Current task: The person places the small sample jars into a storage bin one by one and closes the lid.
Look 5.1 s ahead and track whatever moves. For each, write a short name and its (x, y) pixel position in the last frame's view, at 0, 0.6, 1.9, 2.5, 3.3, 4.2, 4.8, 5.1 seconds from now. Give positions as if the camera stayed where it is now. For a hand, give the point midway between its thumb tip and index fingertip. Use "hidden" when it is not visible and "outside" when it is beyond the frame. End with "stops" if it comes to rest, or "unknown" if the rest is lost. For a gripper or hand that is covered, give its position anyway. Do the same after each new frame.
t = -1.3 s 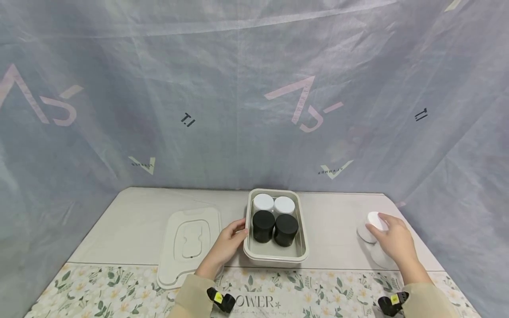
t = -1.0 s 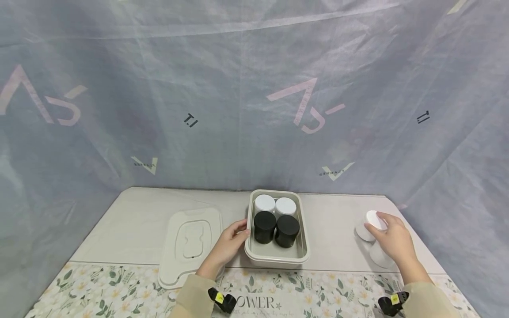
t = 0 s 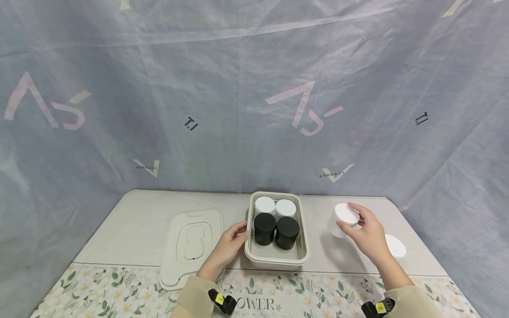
white sample jar: (343, 220) (319, 220) (274, 241) stops
white sample jar: (392, 250) (392, 250) (392, 250) (392, 250) (392, 250) (387, 251) (377, 244) (358, 234)
right hand: (346, 213) (321, 213) (270, 241) (272, 245) (328, 230) (384, 235) (376, 233) (354, 223)

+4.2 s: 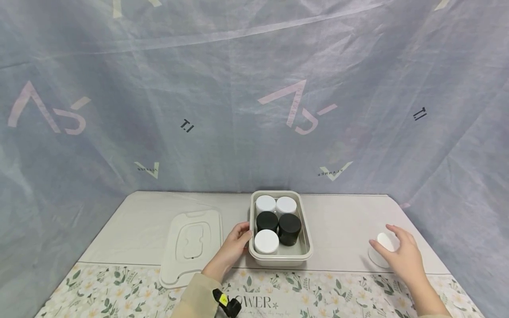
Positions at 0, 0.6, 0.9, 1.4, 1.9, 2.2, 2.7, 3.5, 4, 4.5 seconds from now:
white sample jar: (383, 249) (374, 242) (353, 232) (321, 225) (292, 239) (291, 239) (291, 240) (295, 240) stops
left hand: (253, 227) (253, 227) (253, 227) (253, 227) (252, 226) (253, 224) (253, 222) (200, 220) (178, 235) (180, 236)
right hand: (382, 233) (374, 231) (351, 222) (316, 217) (286, 234) (283, 236) (283, 238) (240, 220) (214, 237) (218, 237)

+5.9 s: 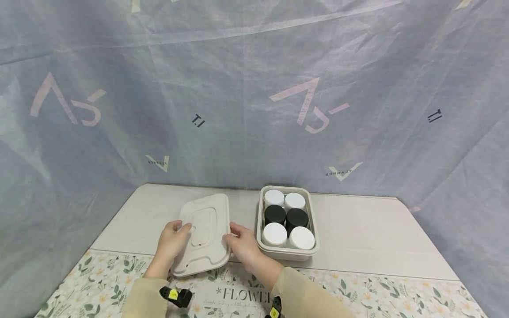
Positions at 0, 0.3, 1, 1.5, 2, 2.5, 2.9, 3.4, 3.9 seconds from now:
off-white storage bin lid: (203, 232) (204, 229) (207, 224) (212, 221) (223, 217) (241, 214) (256, 213) (273, 214) (284, 217)
left hand: (184, 223) (184, 221) (183, 214) (190, 213) (202, 209) (222, 208) (237, 208) (256, 208) (268, 211)
right hand: (227, 229) (226, 229) (230, 225) (237, 221) (247, 217) (265, 213) (280, 211) (297, 215) (308, 219)

